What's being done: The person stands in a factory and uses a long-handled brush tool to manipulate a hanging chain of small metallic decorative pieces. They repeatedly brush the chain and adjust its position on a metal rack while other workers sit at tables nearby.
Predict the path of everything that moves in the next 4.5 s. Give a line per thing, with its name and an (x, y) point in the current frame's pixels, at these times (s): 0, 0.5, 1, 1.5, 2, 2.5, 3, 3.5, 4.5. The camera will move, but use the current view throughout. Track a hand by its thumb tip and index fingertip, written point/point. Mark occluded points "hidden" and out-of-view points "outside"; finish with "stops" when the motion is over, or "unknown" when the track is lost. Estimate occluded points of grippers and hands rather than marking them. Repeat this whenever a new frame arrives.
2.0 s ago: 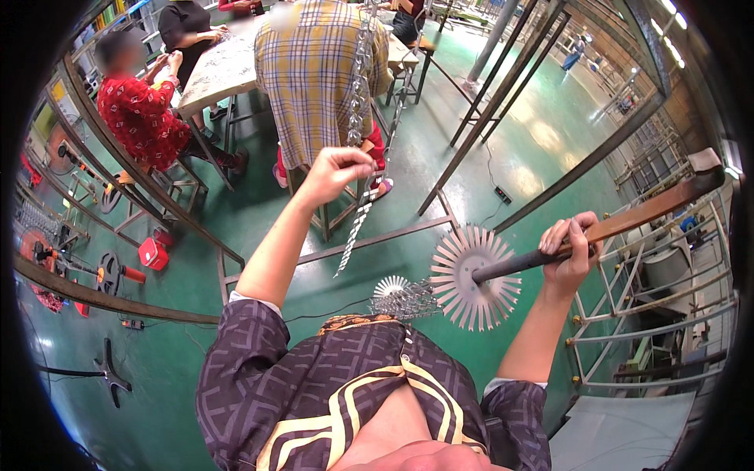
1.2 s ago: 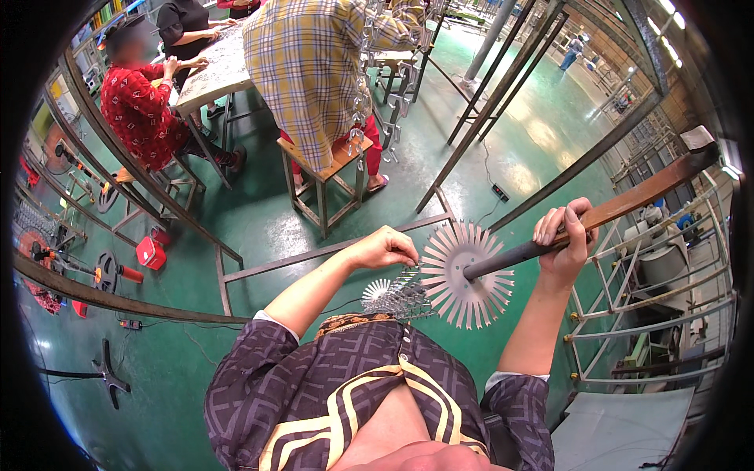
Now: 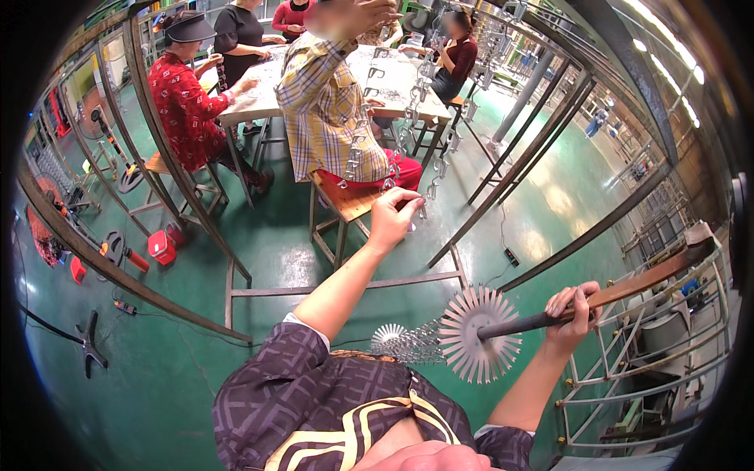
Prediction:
chain of metal pieces: (409, 118) (405, 125) (402, 124) (401, 125) (397, 110) (401, 100) (399, 162) (399, 267) (425, 336)
left hand: (419, 200)/(418, 199) (372, 211)/(370, 210) (379, 217)/(377, 217) (385, 223)/(381, 221) (438, 0)/outside outside (424, 52)/(424, 54) (405, 226)/(408, 224) (430, 327)/(432, 323)

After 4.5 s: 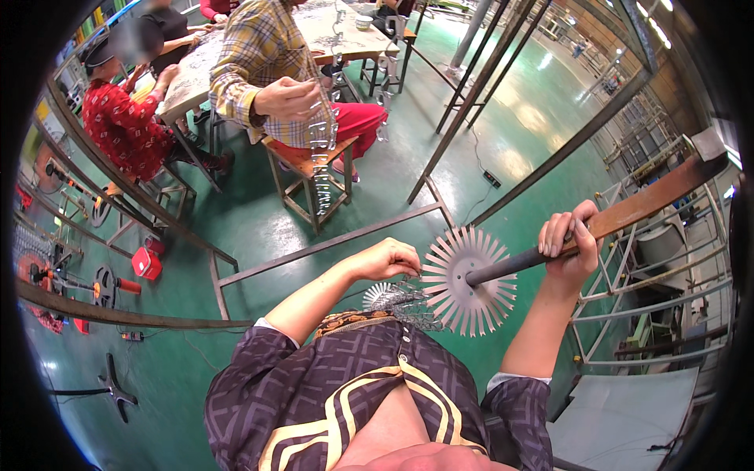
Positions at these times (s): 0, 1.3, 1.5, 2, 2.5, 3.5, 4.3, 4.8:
long-handled rack with spoked discs: (470, 280) (464, 284) (469, 281) (474, 274) (472, 274) (481, 271) (483, 275) (486, 277)
chain of metal pieces: (338, 59) (338, 59) (338, 59) (338, 59) (338, 59) hidden hidden (343, 128)
left hand: (414, 276)/(415, 272) (405, 262)/(411, 255) (364, 217)/(368, 211) (304, 109)/(304, 103) (315, 97)/(315, 93) outside outside (343, 12)/(343, 14)

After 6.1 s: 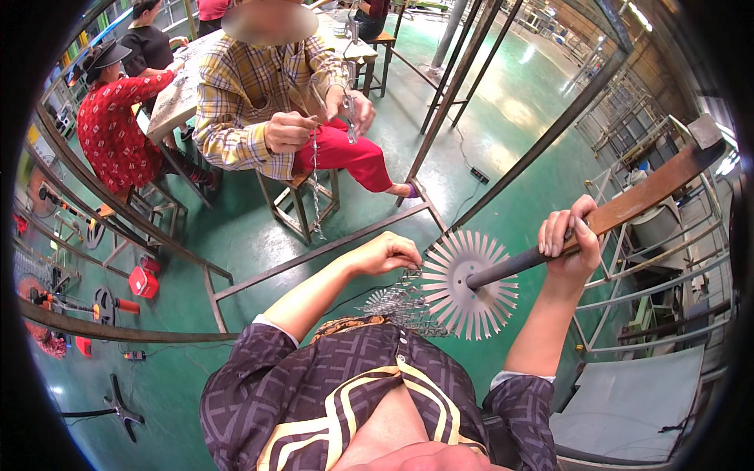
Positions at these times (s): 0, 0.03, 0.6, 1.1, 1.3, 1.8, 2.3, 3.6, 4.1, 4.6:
long-handled rack with spoked discs: (471, 283) (471, 283) (467, 290) (464, 288) (464, 288) (466, 286) (469, 286) (542, 308) (535, 295) (545, 296)
chain of metal pieces: (316, 183) (316, 183) (316, 183) (316, 183) (316, 183) (344, 158) (322, 190) (449, 326) (458, 311) hidden
left hand: (412, 267)/(417, 265) (412, 267)/(417, 265) (415, 279)/(418, 273) (412, 275)/(417, 269) (367, 171)/(369, 166) (331, 74)/(332, 75) (315, 115)/(317, 113) (471, 313)/(471, 305) (487, 299)/(489, 293) (468, 261)/(470, 255)
right hand: (580, 222)/(577, 224) (580, 222)/(577, 224) (582, 223)/(579, 225) (579, 221)/(576, 220) (581, 222)/(578, 221) (578, 221)/(576, 222) (577, 226)/(576, 221) (660, 257)/(648, 230) (671, 251)/(662, 221) (671, 251)/(663, 232)

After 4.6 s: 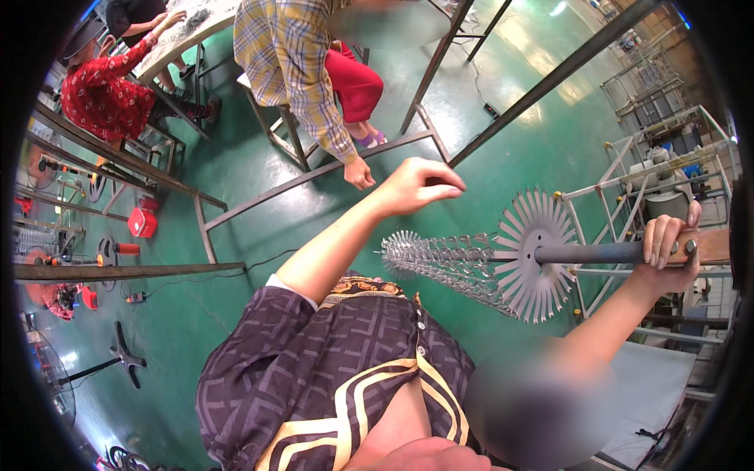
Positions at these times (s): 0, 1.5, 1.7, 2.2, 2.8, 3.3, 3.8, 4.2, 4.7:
long-handled rack with spoked discs: (538, 254) (628, 250) (637, 229) (639, 160) (623, 87) (605, 50) (590, 22) (574, 3) outside
left hand: (454, 198)/(458, 191) outside (565, 66)/(554, 43) (574, 127)/(576, 123) (537, 80)/(533, 77) (572, 29)/(571, 31) outside outside outside
right hand: (694, 247)/(689, 219) (685, 252)/(687, 248) (685, 225)/(686, 224) (674, 155)/(676, 156) (648, 81)/(649, 80) (625, 42)/(626, 42) (605, 13)/(606, 13) outside outside

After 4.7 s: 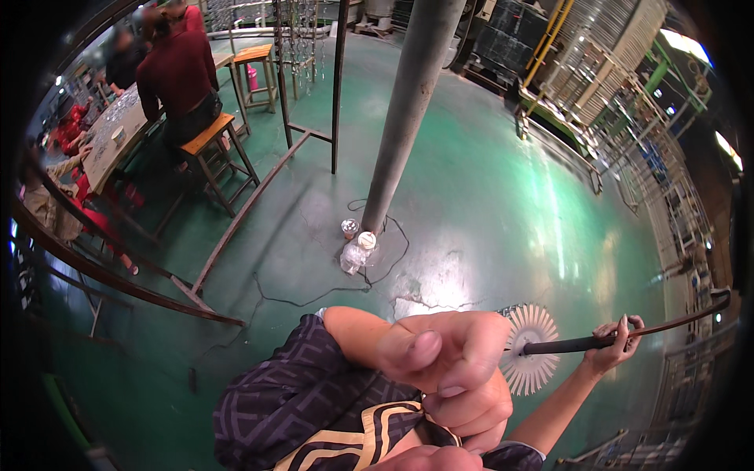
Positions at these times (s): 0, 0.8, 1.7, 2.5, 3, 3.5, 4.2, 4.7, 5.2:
long-handled rack with spoked discs: (525, 349) (556, 162) (496, 84) (428, 46) (405, 38) (388, 32) (383, 32) (381, 27) (381, 24)
chain of metal hooks: hidden hidden hidden (317, 37) (317, 37) (286, 44) (285, 48) (320, 78) (361, 89)
left hand: (414, 339)/(448, 398) (553, 151)/(552, 135) (499, 75)/(497, 76) (425, 42)/(419, 37) outside outside outside (325, 39)/(321, 39) (365, 65)/(362, 62)
right hand: (625, 319)/(631, 315) (580, 132)/(584, 129) (496, 51)/(498, 45) (431, 16)/(426, 21) (401, 11)/(395, 16) (386, 6)/(381, 11) (381, 6)/(375, 12) (381, 2)/(374, 9) outside/(375, 5)

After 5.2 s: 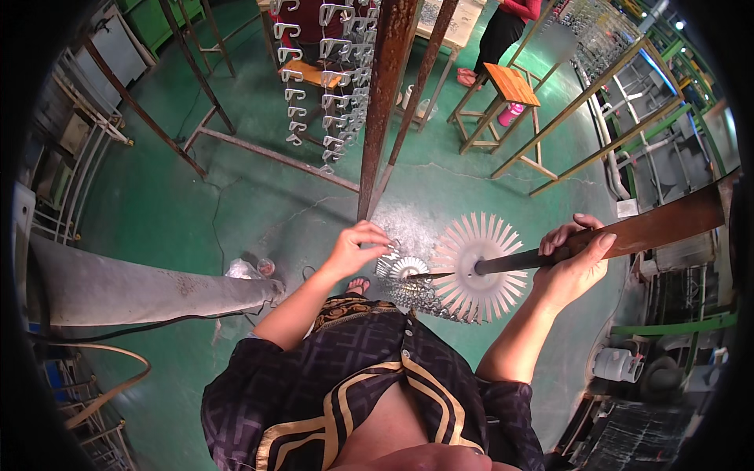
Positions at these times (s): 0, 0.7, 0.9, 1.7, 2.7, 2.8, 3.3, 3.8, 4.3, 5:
long-handled rack with spoked discs: (479, 267) (480, 267) (479, 267) (471, 269) (472, 254) (473, 254) (474, 244) stops
chain of metal hooks: (390, 259) (412, 281) (410, 281) hidden hidden hidden hidden hidden hidden hidden
chain of metal hooks: (292, 77) (292, 77) (292, 77) (292, 77) (278, 44) (283, 55) (310, 152) (391, 256) (405, 271) (401, 260)
left hand: (386, 251)/(390, 244) (411, 274)/(416, 266) (409, 273)/(414, 265) (389, 240)/(393, 230) outside outside (303, 102)/(306, 94) (389, 243)/(395, 236) (404, 262)/(410, 255) (398, 250)/(404, 241)
right hand: (615, 236)/(578, 218) (611, 231)/(574, 214) (612, 231)/(574, 214) (604, 222)/(570, 210) (591, 208)/(561, 201) (591, 207)/(561, 200) (596, 205)/(560, 194) (604, 204)/(563, 192) (603, 206)/(562, 193) (598, 200)/(561, 190)

